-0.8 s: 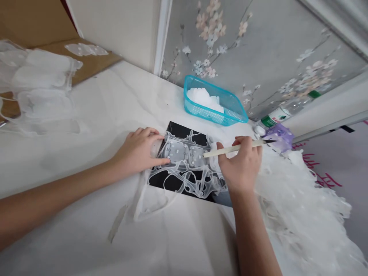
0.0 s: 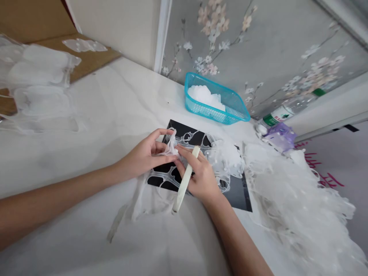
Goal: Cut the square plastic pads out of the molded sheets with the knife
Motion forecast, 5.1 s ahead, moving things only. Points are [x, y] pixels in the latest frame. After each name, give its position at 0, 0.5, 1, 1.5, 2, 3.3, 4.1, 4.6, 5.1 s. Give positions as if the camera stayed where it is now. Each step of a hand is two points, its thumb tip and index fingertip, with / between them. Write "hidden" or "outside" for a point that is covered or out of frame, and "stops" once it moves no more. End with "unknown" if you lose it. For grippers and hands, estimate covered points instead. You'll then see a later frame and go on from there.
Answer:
white-handled craft knife: [186, 179] [195, 171] [250, 162] [241, 157] [210, 168] [263, 162] [195, 179] [192, 178] [192, 182]
small tangled translucent molded sheet: [173, 165] [172, 166] [182, 168] [179, 166] [178, 165] [185, 173] [176, 172] [173, 171] [173, 171]
translucent square plastic pad: [171, 146] [177, 143] [192, 155] [174, 148] [175, 150] [185, 164] [172, 149] [155, 138] hidden
translucent square plastic pad: hidden hidden [208, 164] [194, 151] [197, 160] [200, 161] [188, 153] [184, 147] [173, 144]
left hand: [178, 157]/[176, 135] [178, 159]/[177, 134] [168, 145]/[171, 143] [161, 141]/[159, 142] [172, 159]/[169, 142] [165, 158]/[171, 158] [170, 162]/[174, 140] [170, 146]/[156, 124] [180, 161]/[176, 164]
right hand: [178, 163]/[173, 149] [191, 155]/[186, 151] [251, 138]/[243, 144] [244, 149]/[242, 148] [203, 152]/[200, 148] [283, 145]/[273, 149] [179, 172]/[178, 162] [186, 159]/[183, 158] [182, 164]/[178, 158]

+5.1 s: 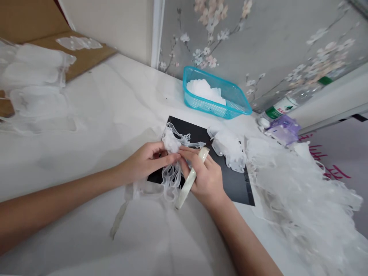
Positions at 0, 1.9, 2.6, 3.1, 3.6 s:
white-handled craft knife: [191, 178] [234, 160] [261, 151] [252, 170] [243, 186]
small tangled translucent molded sheet: [171, 167] [169, 178] [245, 138] hidden hidden
large translucent molded sheet of pads: [35, 84] [35, 84] [35, 84] [35, 84] outside
translucent square plastic pad: [171, 140] [223, 144] hidden hidden hidden
left hand: [178, 157]/[176, 161] [169, 176]/[160, 180] [163, 136]/[167, 147] [160, 139]/[163, 152] [26, 109]/[1, 99]
right hand: [181, 160]/[177, 155] [237, 141]/[236, 143] [233, 146]/[224, 133] unknown

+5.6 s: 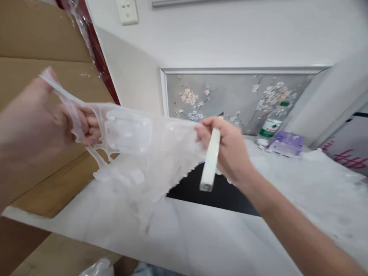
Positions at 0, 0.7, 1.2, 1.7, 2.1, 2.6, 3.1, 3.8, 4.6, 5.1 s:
white-handled craft knife: [211, 157] [227, 150] [218, 155] [222, 172] [220, 175] [223, 161] [222, 159] [211, 181] [205, 180] [208, 175]
large translucent molded sheet of pads: [141, 157] [181, 233] [190, 206] [192, 199] [192, 199] [192, 199] [192, 199] [192, 199] [192, 199] [192, 190]
translucent square plastic pad: hidden [206, 154] [198, 168] [198, 168] [198, 168] [198, 168] [198, 168] [198, 168] [196, 166] [197, 160]
translucent square plastic pad: hidden [170, 149] [176, 157] [180, 162] [180, 162] [180, 162] [180, 162] [180, 162] [180, 162] [183, 158]
right hand: [198, 128]/[197, 136] [214, 146]/[217, 147] [204, 141]/[200, 145] [200, 173]/[202, 174] [199, 173]/[198, 175] [206, 173]/[206, 174] [207, 170]/[208, 171] [197, 175]/[197, 172] [198, 167]/[198, 168] [201, 164]/[199, 163]

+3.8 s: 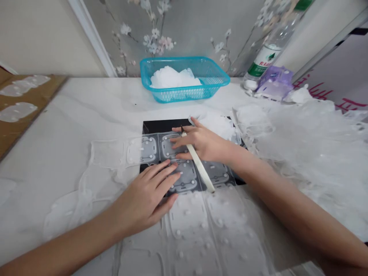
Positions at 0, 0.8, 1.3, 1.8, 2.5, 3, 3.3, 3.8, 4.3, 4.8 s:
white-handled craft knife: [197, 162] [188, 161] [194, 160] [202, 152] [215, 140] [208, 141] [204, 143] [201, 146] [206, 154] [204, 152]
translucent square plastic pad: [173, 145] [171, 143] [171, 136] [175, 138] [171, 139] stops
translucent square plastic pad: [142, 150] [142, 150] [146, 138] [144, 137] [137, 138] [138, 136] stops
left hand: [174, 194]/[180, 176] [171, 190]/[177, 179] [167, 151]/[161, 153] [169, 152]/[163, 137] [163, 149]/[157, 135] [167, 152]/[159, 135] stops
right hand: [176, 159]/[174, 152] [174, 145]/[174, 146] [180, 142]/[177, 142] unknown

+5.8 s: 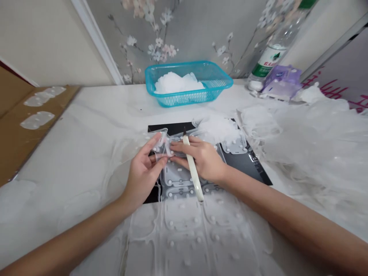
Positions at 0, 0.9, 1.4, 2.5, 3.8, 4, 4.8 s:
white-handled craft knife: [193, 167] [222, 147] [194, 159] [207, 148] [215, 143] [215, 141] [270, 101]
translucent square plastic pad: [170, 146] [199, 131] [213, 126] hidden hidden hidden hidden
translucent square plastic pad: [145, 138] [149, 138] [157, 146] [180, 141] [201, 139] [202, 138] [211, 128]
left hand: [170, 157]/[161, 134] [165, 156]/[160, 138] [169, 158]/[174, 158] [181, 137]/[177, 128] [175, 142]/[174, 144] [174, 147]/[173, 147] [172, 147]/[177, 152]
right hand: [172, 160]/[170, 151] [213, 120]/[208, 130] [171, 158]/[174, 136] [185, 133]/[185, 135] [216, 119]/[213, 125] [219, 120]/[216, 125] [264, 95]/[256, 96]

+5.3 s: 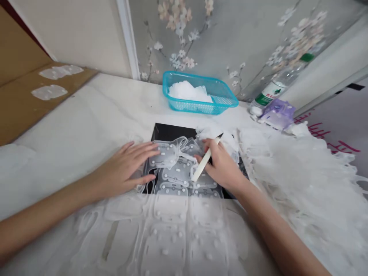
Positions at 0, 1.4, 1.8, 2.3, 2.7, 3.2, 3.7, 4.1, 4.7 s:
white-handled craft knife: [206, 159] [286, 167] [193, 167] [192, 173] [193, 189] [187, 162] [202, 160] [198, 150] [193, 156]
left hand: [155, 170]/[160, 148] [158, 199]/[169, 175] [158, 196]/[155, 170] [160, 199]/[155, 172] [160, 199]/[155, 171] [159, 199]/[154, 171] [159, 197]/[158, 171] stops
right hand: [199, 153]/[206, 151] [289, 155]/[253, 119] [167, 164]/[166, 164] [166, 172]/[162, 172] [166, 177]/[160, 177] [159, 166]/[162, 173] [171, 166]/[176, 174] [165, 163]/[169, 169] [162, 164]/[166, 171]

